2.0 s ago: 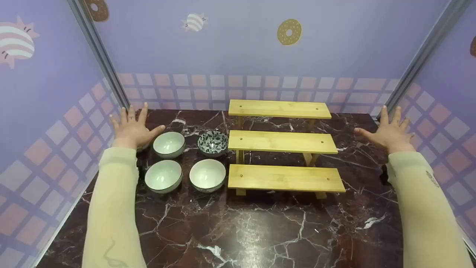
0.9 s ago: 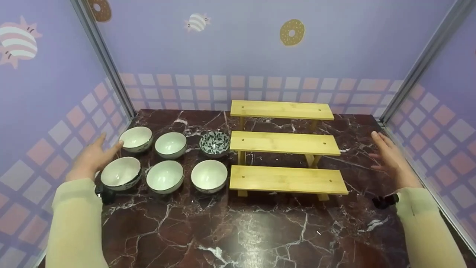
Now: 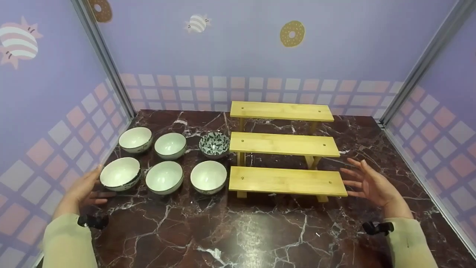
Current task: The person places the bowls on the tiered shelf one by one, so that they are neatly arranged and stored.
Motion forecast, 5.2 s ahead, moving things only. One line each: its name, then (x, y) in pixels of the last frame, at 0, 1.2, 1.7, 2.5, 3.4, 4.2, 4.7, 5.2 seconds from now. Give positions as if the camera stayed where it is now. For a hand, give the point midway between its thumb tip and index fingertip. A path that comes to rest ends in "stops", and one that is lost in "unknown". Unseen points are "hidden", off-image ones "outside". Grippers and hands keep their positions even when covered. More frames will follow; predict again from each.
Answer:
white bowl with dark rim and leaf motif: (120, 174) (121, 174) (120, 174) (133, 153) (192, 128) (255, 114) (280, 103) (296, 99)
left hand: (99, 164) (105, 172) (105, 173) (118, 150) (175, 122) (240, 106) (266, 96) (282, 91)
right hand: (349, 156) (333, 175) stops

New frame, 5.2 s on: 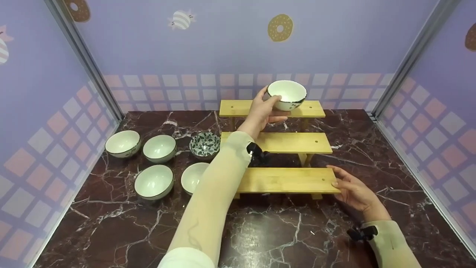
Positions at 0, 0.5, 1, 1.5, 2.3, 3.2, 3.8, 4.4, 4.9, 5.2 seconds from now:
left hand: (272, 88) (274, 90) (274, 90) (274, 92) (256, 110) (200, 130) (154, 136) (127, 159) (125, 172) (135, 176)

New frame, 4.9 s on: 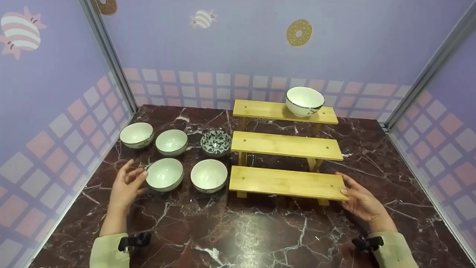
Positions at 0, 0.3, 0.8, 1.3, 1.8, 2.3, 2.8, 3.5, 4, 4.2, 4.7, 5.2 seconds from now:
pale green bowl: (164, 175) (164, 175) (165, 175) (164, 174) (164, 174) (161, 170) (167, 159) (187, 139) (213, 122) (222, 117) (245, 105) (261, 98)
left hand: (137, 162) (147, 167) (153, 167) (153, 170) (154, 169) (149, 165) (156, 153) (175, 133) (200, 114) (210, 109) (234, 96) (251, 89)

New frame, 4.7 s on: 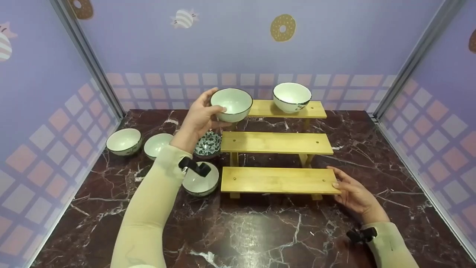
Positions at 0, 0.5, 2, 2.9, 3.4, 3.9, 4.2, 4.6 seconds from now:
pale green bowl: (231, 105) (248, 96) (253, 97) stops
left hand: (220, 96) (237, 88) (241, 89) (218, 101) (204, 115) (191, 129) (184, 138) (179, 151)

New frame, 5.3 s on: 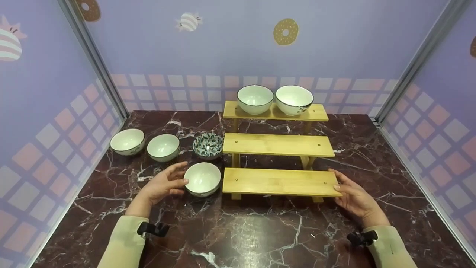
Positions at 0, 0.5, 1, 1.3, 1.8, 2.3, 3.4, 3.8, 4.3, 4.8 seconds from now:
white bowl with floral print: (202, 179) (203, 179) (203, 179) (202, 178) (198, 174) (197, 164) (229, 142) (245, 137) (263, 132) (286, 132)
left hand: (186, 168) (191, 172) (192, 174) (191, 173) (186, 169) (185, 159) (215, 135) (233, 129) (251, 124) (274, 124)

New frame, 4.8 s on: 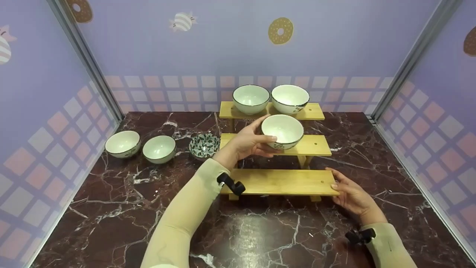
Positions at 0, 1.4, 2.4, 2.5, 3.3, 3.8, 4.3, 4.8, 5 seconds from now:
white bowl with floral print: (282, 132) (294, 134) stops
left hand: (270, 124) (283, 126) (273, 130) (270, 131) (255, 139) (235, 144) (213, 151) (188, 156) (177, 157)

